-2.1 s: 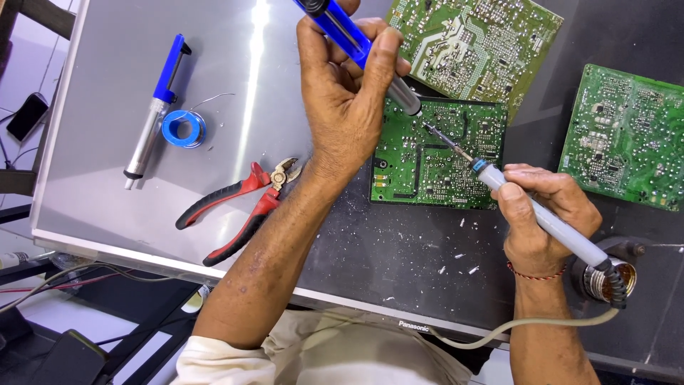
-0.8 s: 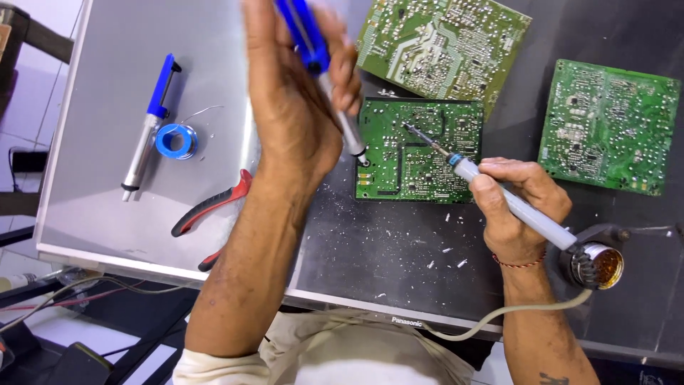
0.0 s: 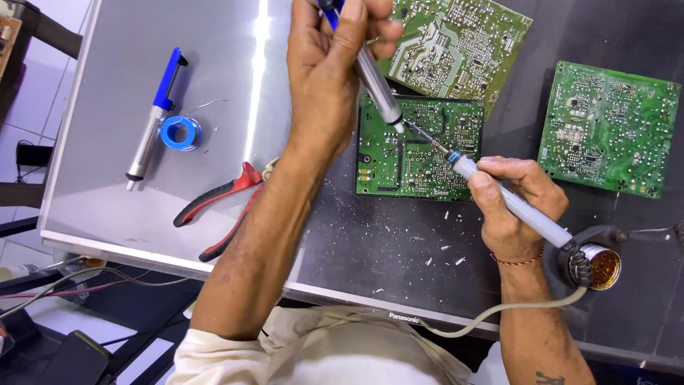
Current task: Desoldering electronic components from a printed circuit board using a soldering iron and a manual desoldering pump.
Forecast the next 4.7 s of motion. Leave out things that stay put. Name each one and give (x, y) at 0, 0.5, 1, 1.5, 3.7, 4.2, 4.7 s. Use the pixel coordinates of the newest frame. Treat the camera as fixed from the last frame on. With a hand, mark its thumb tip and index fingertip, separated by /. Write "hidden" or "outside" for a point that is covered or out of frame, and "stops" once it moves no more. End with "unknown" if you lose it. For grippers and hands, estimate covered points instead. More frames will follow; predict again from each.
blue and silver desoldering pump: (351, 38) (353, 50) (360, 55) (318, 45) hidden hidden (159, 132)
left hand: (358, 7)/outside (368, 43)/(349, 16) (379, 50)/(360, 16) (315, 20)/(302, 20) unknown
right hand: (481, 172)/(485, 164) (483, 173)/(491, 167) (486, 175)/(493, 168) (496, 175)/(504, 169) (487, 174)/(489, 165) stops

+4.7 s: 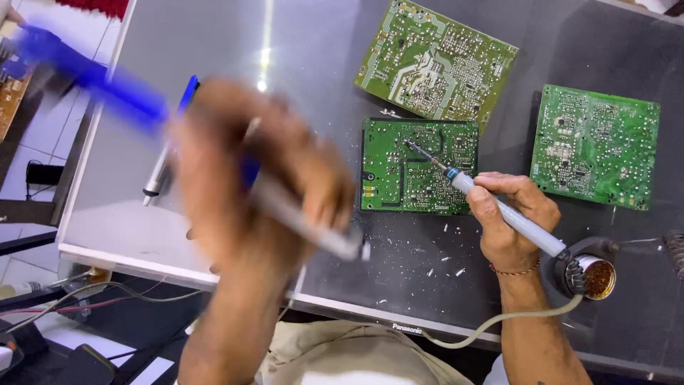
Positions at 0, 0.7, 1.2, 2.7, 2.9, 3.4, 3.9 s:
blue and silver desoldering pump: (219, 155) (328, 51) (350, 65) (318, 56) (313, 50) (341, 64) (360, 67)
left hand: (223, 140)/(290, 147) (312, 19)/(328, 22) (360, 52)/(356, 37) (314, 31)/(318, 37) (281, 13)/(315, 31) (323, 30)/(341, 51) (375, 63)/(361, 45)

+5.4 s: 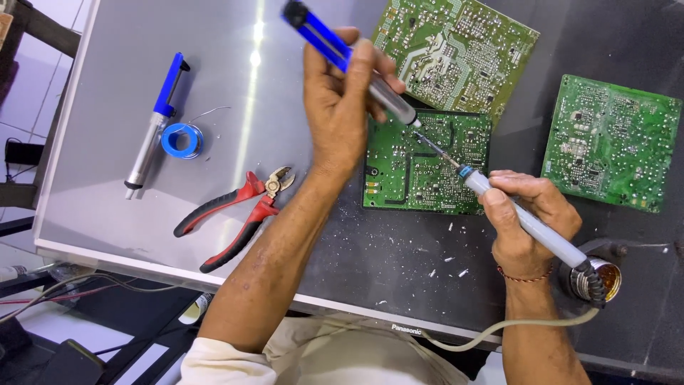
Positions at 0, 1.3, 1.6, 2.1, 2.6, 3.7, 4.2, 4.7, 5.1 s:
left hand: (358, 50)/(354, 38) (366, 58)/(358, 41) (366, 57)/(358, 41) (370, 58)/(361, 41) (371, 59)/(362, 42) (370, 60)/(362, 43) (369, 59)/(361, 43) (365, 58)/(356, 40) (364, 59)/(356, 40)

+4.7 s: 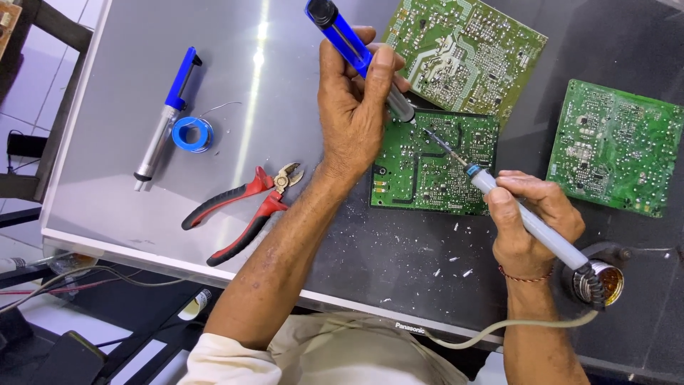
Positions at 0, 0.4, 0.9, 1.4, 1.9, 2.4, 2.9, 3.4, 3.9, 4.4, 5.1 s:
blue and silver desoldering pump: (366, 65) (365, 65) (354, 36) (378, 60) (371, 36) (378, 60) (391, 71) (349, 55) (360, 60) (370, 67) (372, 68)
left hand: (383, 56)/(374, 38) (382, 56)/(374, 38) (363, 12)/outside outside/(399, 32) (380, 12)/(373, 5) (402, 44)/(379, 16) (414, 60)/(392, 20) (367, 35)/(338, 5) (379, 39)/(356, 14) (393, 50)/(371, 17) (395, 53)/(370, 17)

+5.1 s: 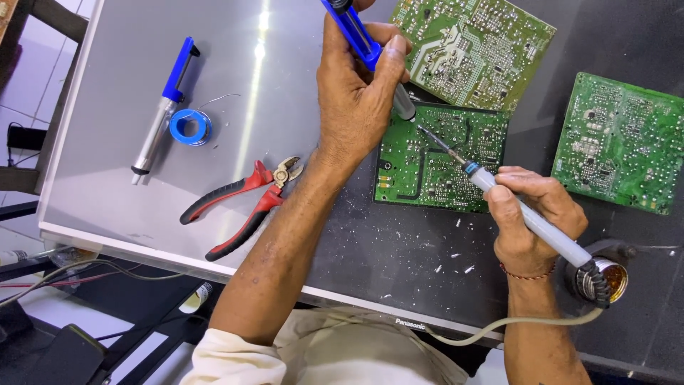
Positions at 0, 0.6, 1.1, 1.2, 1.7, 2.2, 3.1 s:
blue and silver desoldering pump: (374, 59) (374, 59) (354, 35) (345, 30) (333, 67) (378, 18) (372, 53)
left hand: (398, 42)/(373, 4) (397, 41)/(373, 5) (365, 5)/outside outside (290, 1)/(361, 22) (395, 3)/outside (389, 37)/(373, 15)

